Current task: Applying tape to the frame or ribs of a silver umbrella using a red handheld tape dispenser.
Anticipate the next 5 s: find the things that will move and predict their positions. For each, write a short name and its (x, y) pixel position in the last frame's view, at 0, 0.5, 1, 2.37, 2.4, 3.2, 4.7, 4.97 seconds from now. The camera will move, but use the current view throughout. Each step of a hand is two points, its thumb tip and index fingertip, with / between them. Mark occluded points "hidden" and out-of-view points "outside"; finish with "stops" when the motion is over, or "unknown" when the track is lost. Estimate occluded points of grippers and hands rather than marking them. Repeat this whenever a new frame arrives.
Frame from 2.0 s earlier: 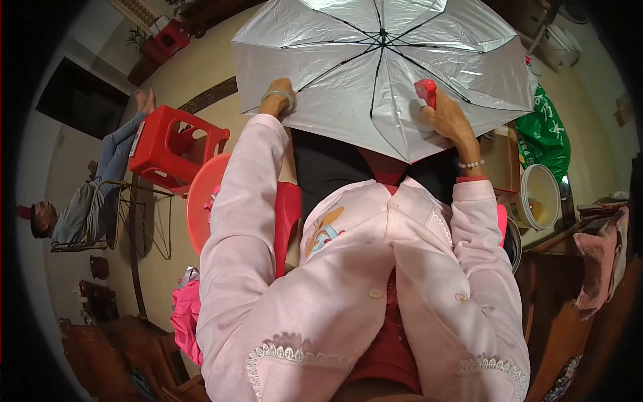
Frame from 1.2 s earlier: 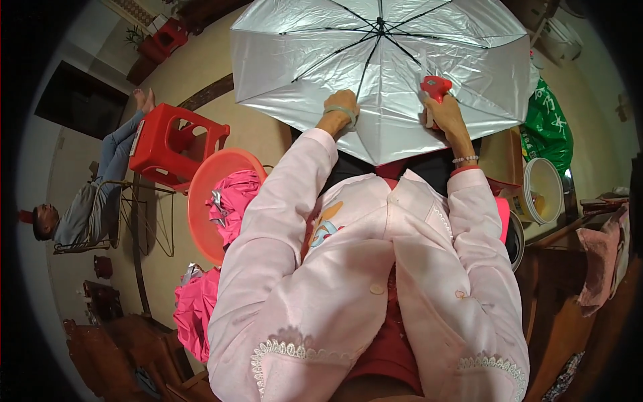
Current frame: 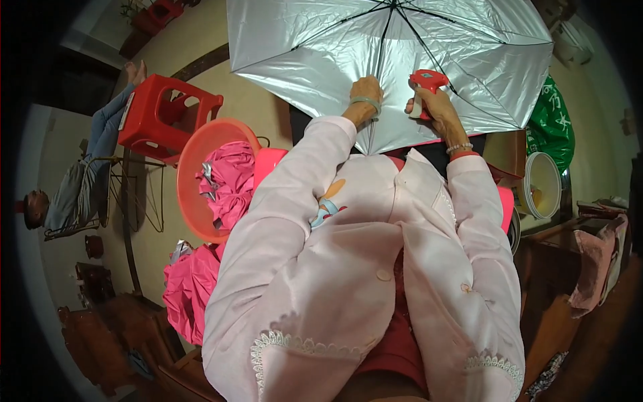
open silver umbrella: (391, 42) (387, 57) (390, 55) (388, 56) (388, 55) (392, 26) stops
red handheld tape dispenser: (426, 85) (402, 88) (397, 94) stops
left hand: (377, 89)/(372, 89) (373, 90)/(372, 92) (373, 91)/(374, 91) (375, 93)/(380, 102) (374, 92)/(380, 102) (374, 94)/(376, 103) (375, 95)/(374, 98) (372, 94)/(371, 97)
right hand: (418, 89)/(414, 91) (393, 92)/(388, 91) (388, 98)/(384, 99) (394, 99)/(387, 100) (393, 99)/(386, 100) (390, 102)/(382, 103) stops

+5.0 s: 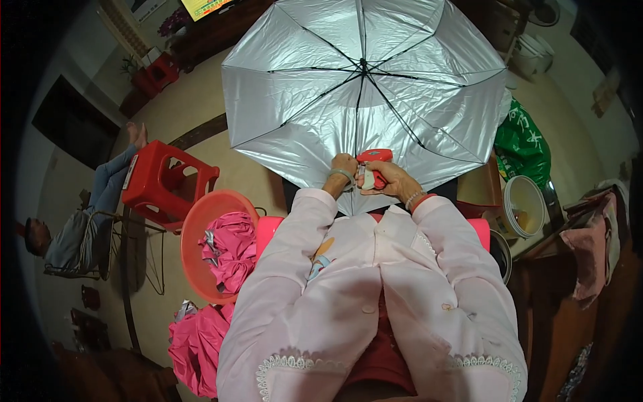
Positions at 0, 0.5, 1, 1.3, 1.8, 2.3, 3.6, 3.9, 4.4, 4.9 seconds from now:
red handheld tape dispenser: (375, 161) (377, 162) (376, 162) (376, 161) (375, 161) (375, 162) (377, 161) (375, 161) (376, 161) (376, 144)
left hand: (354, 161)/(354, 164) (356, 161)/(356, 164) (356, 161)/(355, 164) (355, 161)/(354, 165) (354, 160)/(353, 165) (354, 160)/(353, 164) (358, 161)/(357, 163) (357, 162)/(357, 163) (358, 162)/(360, 168) (340, 154)/(341, 157)

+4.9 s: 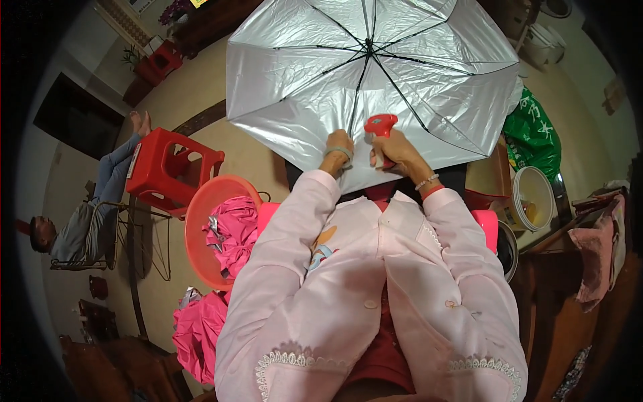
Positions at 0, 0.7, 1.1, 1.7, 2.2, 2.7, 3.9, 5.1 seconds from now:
open silver umbrella: (369, 72) (369, 78) (367, 80) (369, 80) (367, 87) stops
red handheld tape dispenser: (381, 128) (412, 110) (420, 106) (411, 120) (388, 124) (382, 135) (382, 141) (382, 140)
left hand: (345, 137)/(346, 140) (300, 113)/(295, 111) (354, 130)/(348, 128) (360, 139)/(353, 138) (355, 129)/(353, 131) (359, 135)/(364, 139) stops
right hand: (373, 141)/(371, 143) (414, 125)/(421, 118) (417, 120)/(423, 117) (407, 132)/(414, 129) (380, 127)/(377, 130) (371, 140)/(369, 141) (376, 140)/(369, 143) (377, 138)/(370, 142)

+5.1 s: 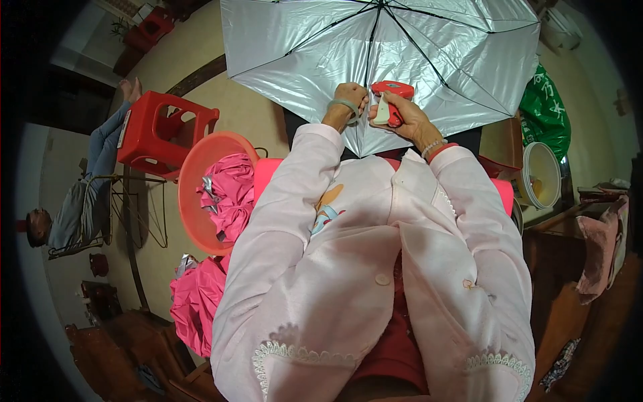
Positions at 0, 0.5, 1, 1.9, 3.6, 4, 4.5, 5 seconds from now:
open silver umbrella: (380, 42) (378, 44) (382, 41) (378, 23) (384, 24) (382, 24) (381, 27) (382, 32)

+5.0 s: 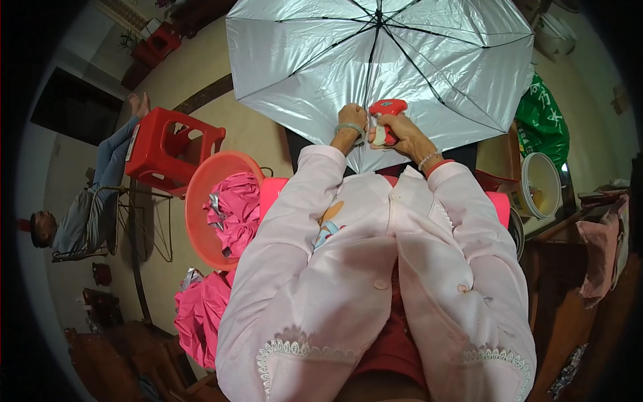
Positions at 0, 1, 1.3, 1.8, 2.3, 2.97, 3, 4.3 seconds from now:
red handheld tape dispenser: (386, 113) (421, 90) (415, 88) (410, 91) (417, 91) (418, 91) (417, 91) (423, 95)
left hand: (360, 110)/(361, 114) (417, 135)/(434, 142) (422, 346)/(509, 307) outside/(521, 370) outside/(570, 343) (392, 50)/(400, 44) (374, 64)/(375, 59) (365, 114)/(358, 113)
right hand: (378, 119)/(376, 118) (416, 102)/(420, 102) (411, 102)/(414, 103) (408, 106)/(414, 105) (411, 100)/(417, 105) (418, 104)/(420, 101) (416, 103)/(418, 101) (415, 104)/(413, 107)

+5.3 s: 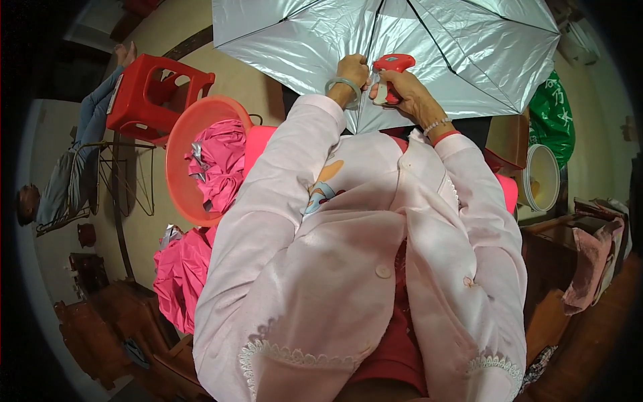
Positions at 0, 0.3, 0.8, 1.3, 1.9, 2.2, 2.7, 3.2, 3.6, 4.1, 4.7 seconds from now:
open silver umbrella: (384, 33) (383, 34) (382, 34) (378, 32) (376, 31) (379, 27) (388, 5) (389, 0) (388, 1) (389, 0) (394, 5)
red handheld tape dispenser: (392, 69) (391, 73) (394, 75) (394, 74) (391, 74) (390, 73) (390, 76) (390, 75) (390, 77) (390, 75) (424, 36)
left hand: (362, 67)/(369, 66) (361, 67)/(368, 65) (363, 70)/(366, 78) (365, 69)/(366, 74) (365, 69)/(366, 74) (364, 69)/(367, 74) (364, 70)/(368, 79) (365, 68)/(370, 76) (366, 71)/(369, 78) (366, 72)/(368, 79) (315, 43)/(314, 47)
right hand: (381, 75)/(377, 75) (381, 76)/(374, 75) (390, 70)/(382, 74) (389, 72)/(379, 74) (384, 74)/(376, 76) (383, 77)/(375, 76) (383, 80)/(374, 79) (384, 78)/(374, 80) (384, 79)/(375, 81) (381, 78)/(375, 81) (419, 55)/(422, 51)

